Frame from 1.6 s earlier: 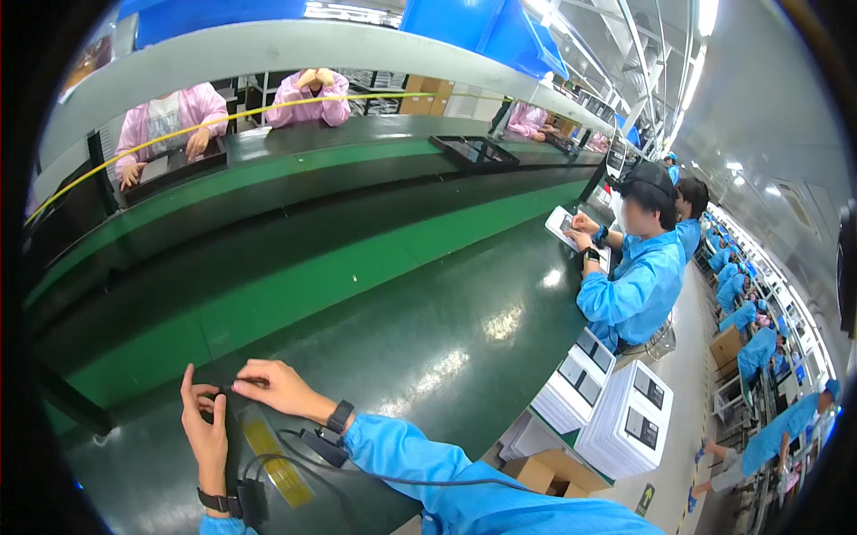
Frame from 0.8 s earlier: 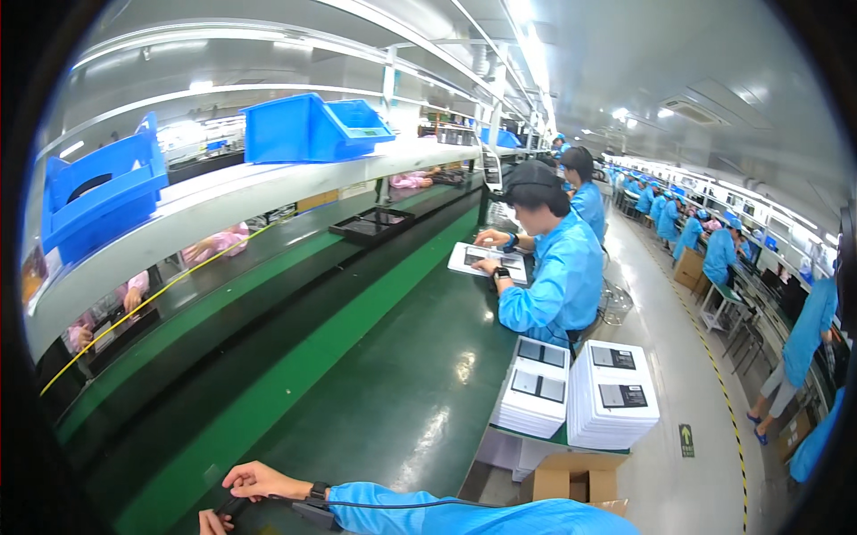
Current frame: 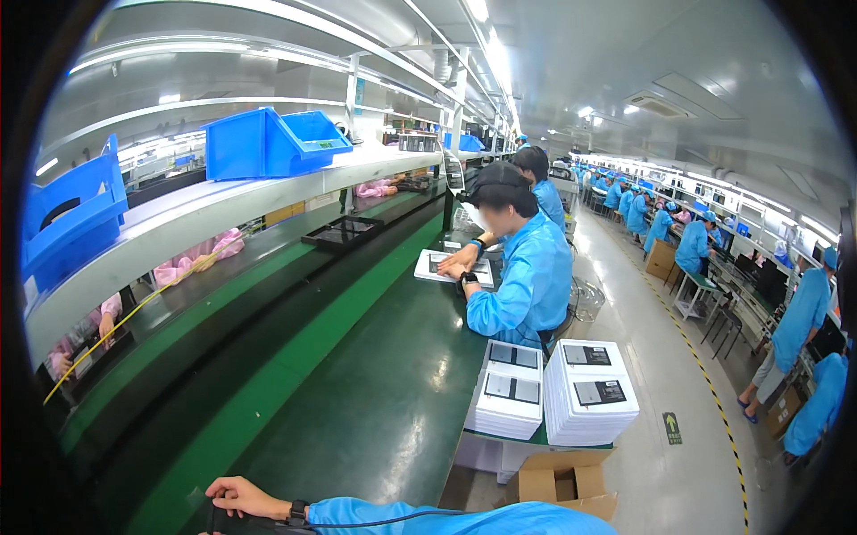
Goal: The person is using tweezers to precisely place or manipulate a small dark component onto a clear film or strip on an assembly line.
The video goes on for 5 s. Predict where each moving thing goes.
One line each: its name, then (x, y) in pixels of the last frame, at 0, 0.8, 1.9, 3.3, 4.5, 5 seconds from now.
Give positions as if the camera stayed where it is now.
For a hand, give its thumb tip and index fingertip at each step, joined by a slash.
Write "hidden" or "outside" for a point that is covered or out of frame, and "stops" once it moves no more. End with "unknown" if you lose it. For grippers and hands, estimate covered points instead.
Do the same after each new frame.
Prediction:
black tweezers: (212, 514) hidden (217, 534) (225, 531) outside outside
left hand: outside (203, 529)/outside (204, 528)/outside outside stops
right hand: (215, 500)/(209, 495) (217, 516)/(217, 514) (219, 510)/(220, 508) outside outside (220, 533)/(235, 534)

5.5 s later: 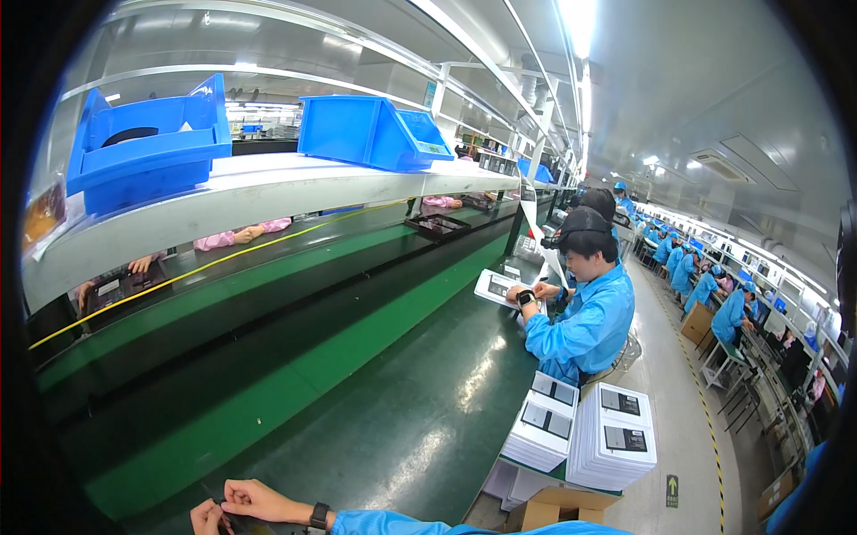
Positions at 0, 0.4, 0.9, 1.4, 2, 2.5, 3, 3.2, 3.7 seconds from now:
black tweezers: (217, 510) (216, 505) (222, 510) hidden hidden hidden hidden hidden (248, 462)
left hand: (219, 508)/(227, 517) (225, 505)/(230, 517) (228, 505)/(227, 519) (223, 504)/(232, 517) (225, 504)/(227, 514) (223, 504)/(226, 507) (214, 510)/(220, 512) (233, 490)/(238, 491) (234, 485)/(233, 486)
right hand: (225, 504)/(236, 504) (226, 502)/(237, 504) (230, 504)/(239, 506) (224, 504)/(232, 507) (223, 497)/(232, 506) (221, 496)/(235, 508) (217, 510)/(229, 513) (240, 502)/(238, 497) (263, 443)/(256, 437)

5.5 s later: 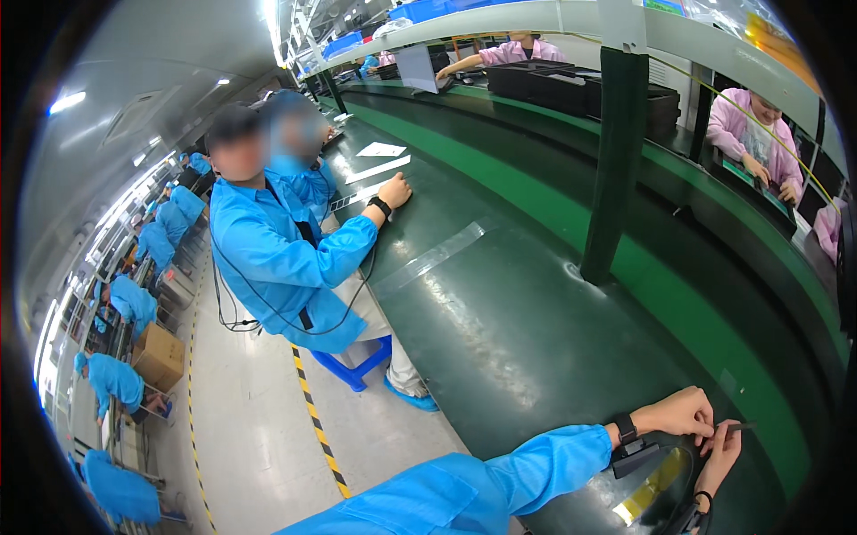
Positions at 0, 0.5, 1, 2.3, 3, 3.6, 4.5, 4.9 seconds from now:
black tweezers: (730, 428) (730, 425) (727, 427) hidden (716, 405) stops
left hand: (710, 430)/(705, 434) (715, 428)/(708, 433) (715, 425)/(707, 432) (691, 416)/(693, 416) (691, 393)/(682, 400) (690, 400)/(687, 401) (702, 409)/(695, 416) (702, 409)/(692, 418)
right hand: (725, 422)/(720, 425) (724, 421)/(720, 424) (725, 420)/(724, 421) (698, 410)/(692, 410) (711, 406)/(709, 404) stops

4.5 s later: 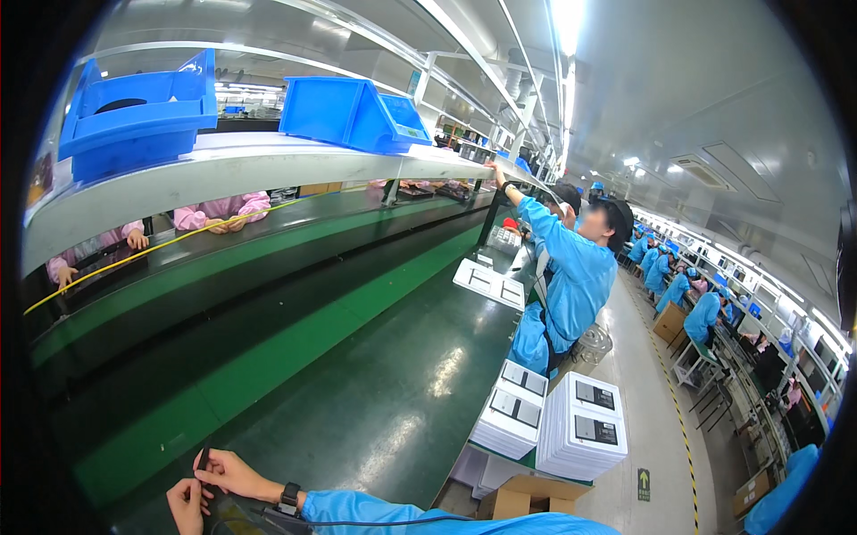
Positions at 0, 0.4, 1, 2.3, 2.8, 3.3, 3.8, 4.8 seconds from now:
left hand: (197, 484)/(206, 488) (197, 484)/(207, 491) (198, 482)/(202, 482) (211, 483)/(215, 482) (213, 484)/(213, 482) (215, 487)/(213, 484) (215, 486)/(213, 484) (203, 480)/(210, 481)

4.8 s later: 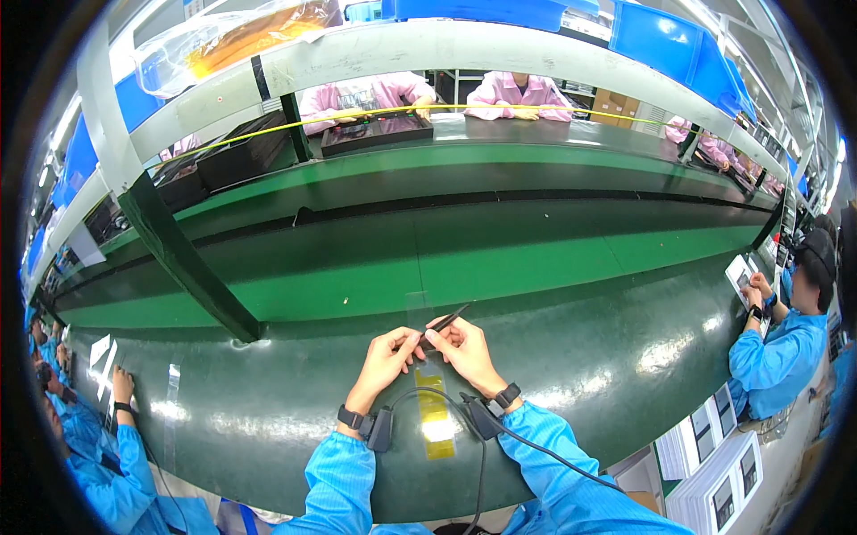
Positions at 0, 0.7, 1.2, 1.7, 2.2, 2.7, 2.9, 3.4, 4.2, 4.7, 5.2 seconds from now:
black tweezers: (443, 324) (422, 319) (426, 317) (431, 319) (434, 321) (415, 330) (397, 334) (403, 334) (413, 335) (421, 324) (417, 327)
left hand: (420, 339)/(424, 342) (420, 341)/(421, 333) (421, 342)/(420, 332) (425, 345)/(419, 338) (422, 342)/(420, 339) (412, 341)/(411, 333) (393, 334)/(392, 331) unknown
right hand: (431, 333)/(430, 325) (428, 337)/(429, 330) (427, 337)/(430, 332) (431, 336)/(431, 331) (435, 331)/(427, 328) (428, 331)/(428, 329) (421, 333)/(416, 333) (409, 329)/(410, 331) (424, 323)/(425, 323) (422, 329)/(417, 325) (421, 328)/(417, 320)

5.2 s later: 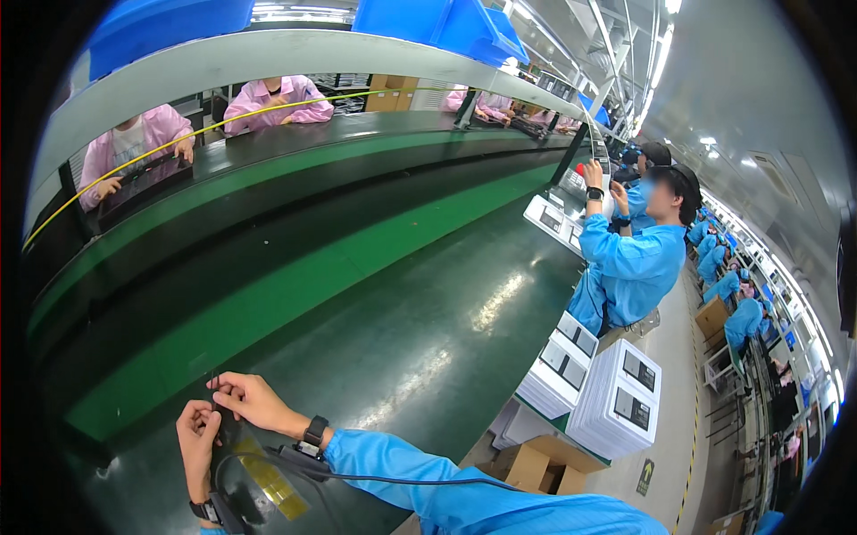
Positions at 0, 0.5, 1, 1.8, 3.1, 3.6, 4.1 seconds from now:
black tweezers: (216, 396) (203, 400) (231, 395) (220, 388) (226, 398) (217, 398) (234, 393)
left hand: (216, 412)/(213, 410) (210, 412)/(208, 405) (230, 404)/(229, 401) (216, 389)/(213, 390) (215, 404)/(208, 382) (219, 405)/(217, 399) (215, 403)/(216, 400)
right hand: (217, 396)/(212, 388) (215, 397)/(208, 392) (238, 396)/(227, 383) (244, 394)/(238, 387) (237, 374)/(235, 381) (227, 407)/(230, 398) (230, 388)/(227, 381)

